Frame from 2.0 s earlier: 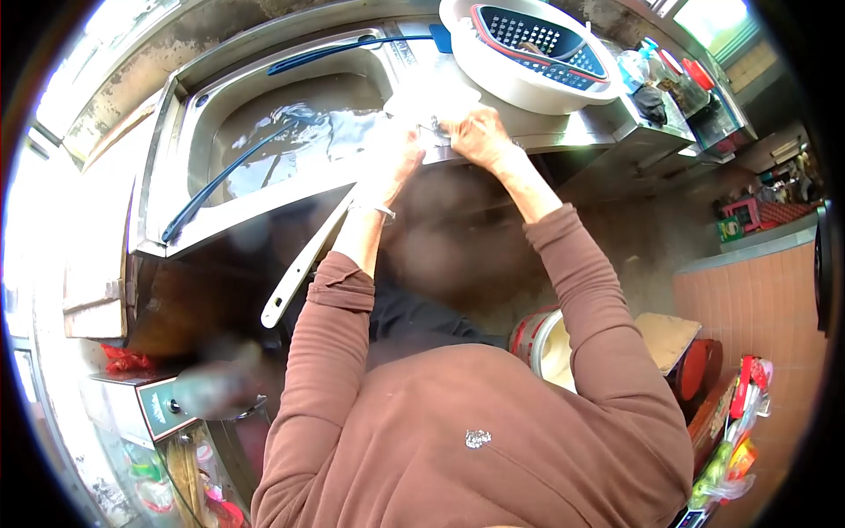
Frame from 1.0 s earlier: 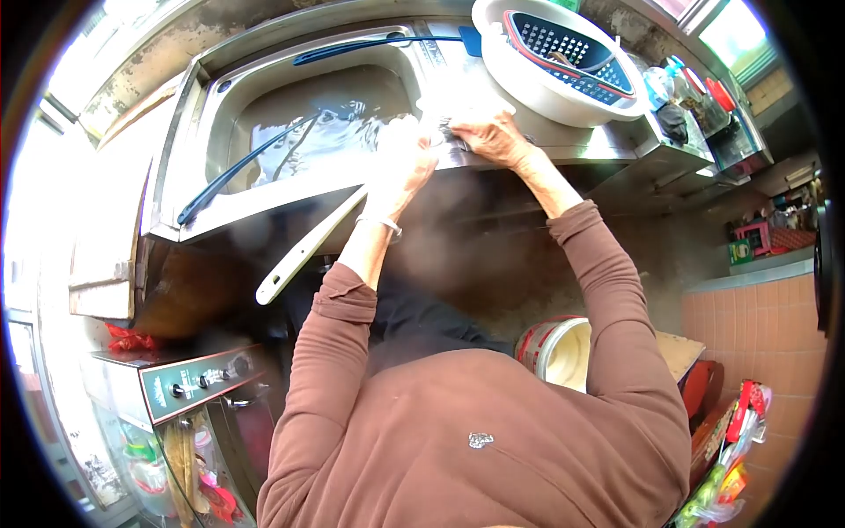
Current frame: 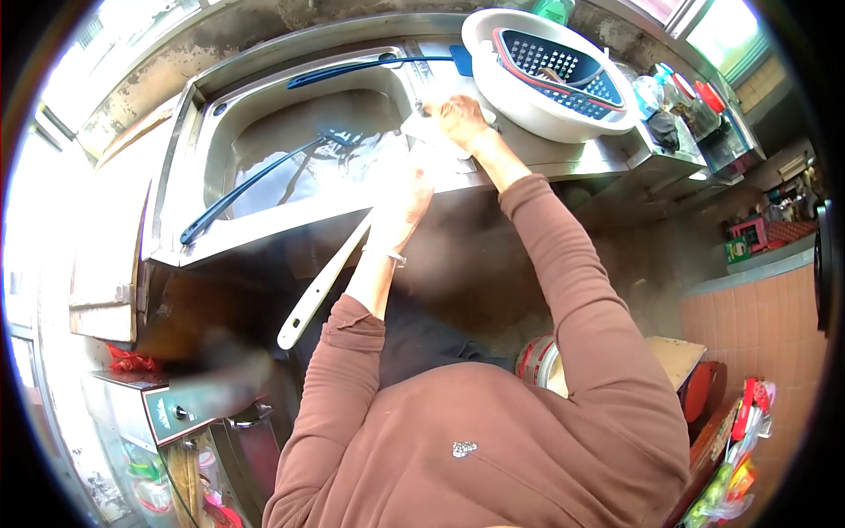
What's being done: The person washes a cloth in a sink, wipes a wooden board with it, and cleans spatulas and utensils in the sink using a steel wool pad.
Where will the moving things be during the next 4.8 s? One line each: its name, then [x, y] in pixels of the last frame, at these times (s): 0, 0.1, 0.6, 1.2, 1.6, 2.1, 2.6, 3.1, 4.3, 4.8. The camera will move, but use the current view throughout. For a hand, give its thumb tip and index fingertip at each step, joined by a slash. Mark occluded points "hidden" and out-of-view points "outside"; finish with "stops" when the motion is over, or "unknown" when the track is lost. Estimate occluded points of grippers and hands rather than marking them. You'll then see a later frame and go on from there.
cream plastic fly swatter: [374, 215] [373, 214] [278, 174] [257, 187] [243, 180] [231, 200] [225, 175] [248, 160] [249, 168] [239, 168]
steel wool pad: [428, 110] [430, 93] [395, 102] [347, 138] [332, 138] [310, 138] [283, 138] [190, 179] hidden [182, 203]
left hand: [422, 164]/[418, 161] [424, 162]/[421, 162] [314, 160]/[314, 162] [249, 193]/[247, 187] [253, 170]/[250, 170] [198, 218]/[192, 213] [178, 208]/[181, 200] [173, 193]/[195, 172] [175, 203]/[196, 181] [162, 212]/[186, 180]
right hand: [434, 113]/[430, 112] [434, 95]/[434, 94] [403, 105]/[402, 107] [353, 137]/[352, 137] [274, 167]/[266, 166] [347, 157]/[339, 158] [291, 141]/[285, 137] [198, 174]/[184, 169] [361, 130]/[362, 129] [186, 200]/[177, 192]

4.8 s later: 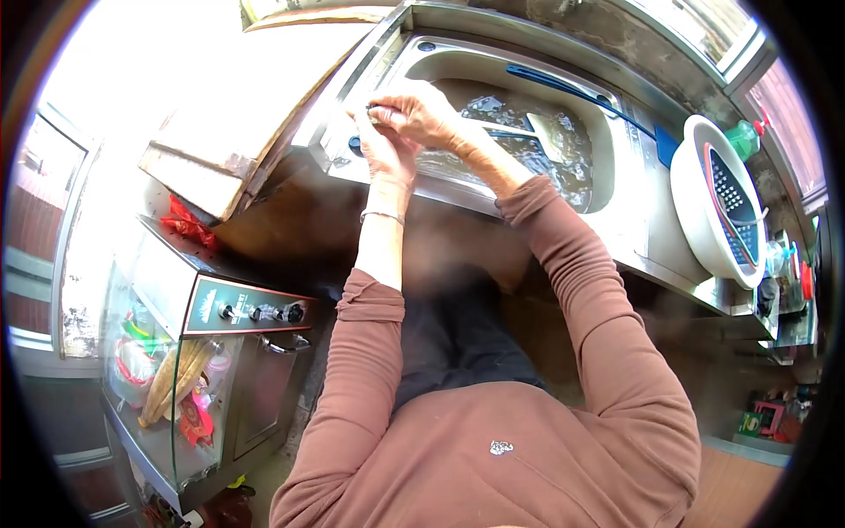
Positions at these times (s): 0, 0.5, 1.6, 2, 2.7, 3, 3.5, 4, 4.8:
cream plastic fly swatter: [462, 121] [468, 125] [485, 95] [490, 119] [477, 140] [470, 134] [475, 144] [492, 145] [478, 135]
steel wool pad: [376, 114] [471, 123] [555, 95] [516, 105] [493, 144] [468, 123] [453, 128] [471, 140] [485, 119]
left hand: [348, 109]/[392, 95] [353, 111]/[404, 105] [333, 62]/[385, 58] [367, 75]/[420, 50] [356, 107]/[439, 77] [342, 126]/[407, 83] [344, 125]/[418, 85] [348, 121]/[437, 110] [342, 121]/[412, 100]
right hand: [384, 114]/[376, 100] [481, 132]/[472, 122] [550, 99]/[552, 91] [515, 112]/[510, 98] [490, 143]/[488, 137] [470, 132]/[467, 119] [449, 139]/[440, 123] [471, 144]/[469, 147] [484, 132]/[474, 115]

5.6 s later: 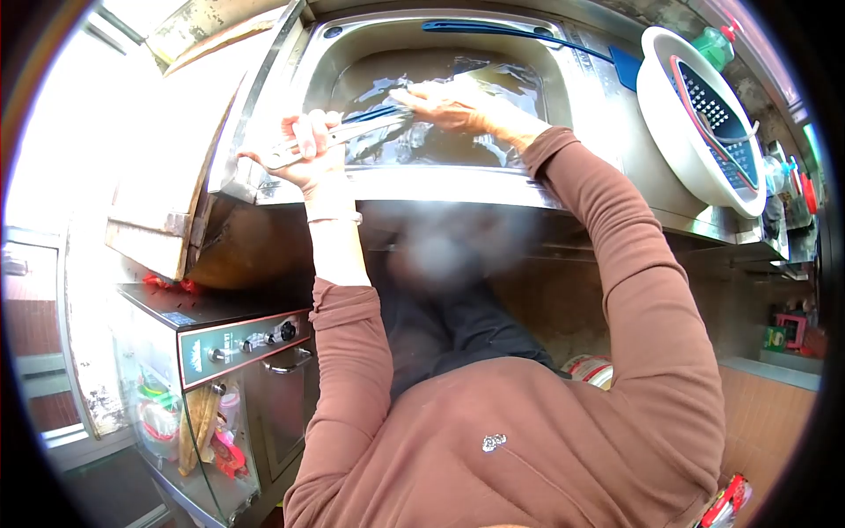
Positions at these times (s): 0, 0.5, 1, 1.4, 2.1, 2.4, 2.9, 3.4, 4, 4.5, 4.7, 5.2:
cream plastic fly swatter: [389, 119] [392, 107] outside outside [535, 15] stops
blue plastic fly swatter: [376, 112] [376, 112] [376, 112] [376, 112] [384, 108] [364, 92] [386, 82] [457, 139] [503, 168] [504, 180] stops
steel wool pad: [407, 103] [464, 93] hidden hidden hidden hidden [482, 24] [620, 67] [595, 152] [599, 90] [605, 122] [610, 103]
left hand: [233, 158]/[294, 121] [192, 179]/[263, 81] unknown
right hand: [425, 113]/[401, 98] [473, 101]/[478, 96] [508, 118]/[509, 106] [522, 123]/[517, 117] [524, 144]/[522, 130] [508, 94]/[513, 84] [484, 27]/[484, 29] [621, 75]/[617, 64] [604, 158]/[607, 158] [601, 93]/[602, 94] [610, 133]/[612, 134] [617, 110]/[612, 109]

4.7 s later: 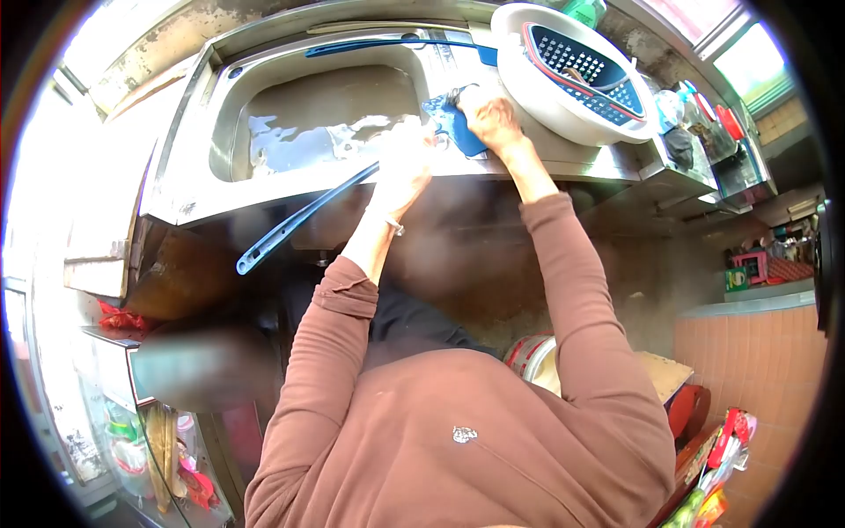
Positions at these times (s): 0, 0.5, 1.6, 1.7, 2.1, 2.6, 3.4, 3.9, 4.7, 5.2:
blue plastic fly swatter: [376, 166] [379, 166] [372, 175] [374, 172] [379, 167] [376, 168] [373, 168] [345, 142] [374, 159] [389, 159]
steel wool pad: [457, 96] [466, 81] [470, 89] [471, 107] [475, 106] [445, 117] [455, 78] [494, 74] [471, 103] [476, 145]
left hand: [434, 143]/[427, 133] [435, 142]/[429, 137] [431, 142]/[428, 142] [428, 141]/[427, 142] [436, 139]/[432, 138] [431, 137]/[430, 136] [415, 146]/[411, 139] [365, 129]/[387, 115] [417, 152]/[418, 131] [444, 135]/[449, 130]
right hand: [462, 105]/[467, 106] [472, 85]/[470, 86] [476, 94]/[474, 94] [483, 113]/[481, 115] [486, 114]/[482, 117] [456, 122]/[462, 122] [466, 77]/[466, 75] [500, 75]/[499, 69] [476, 98]/[477, 97] [491, 145]/[488, 146]

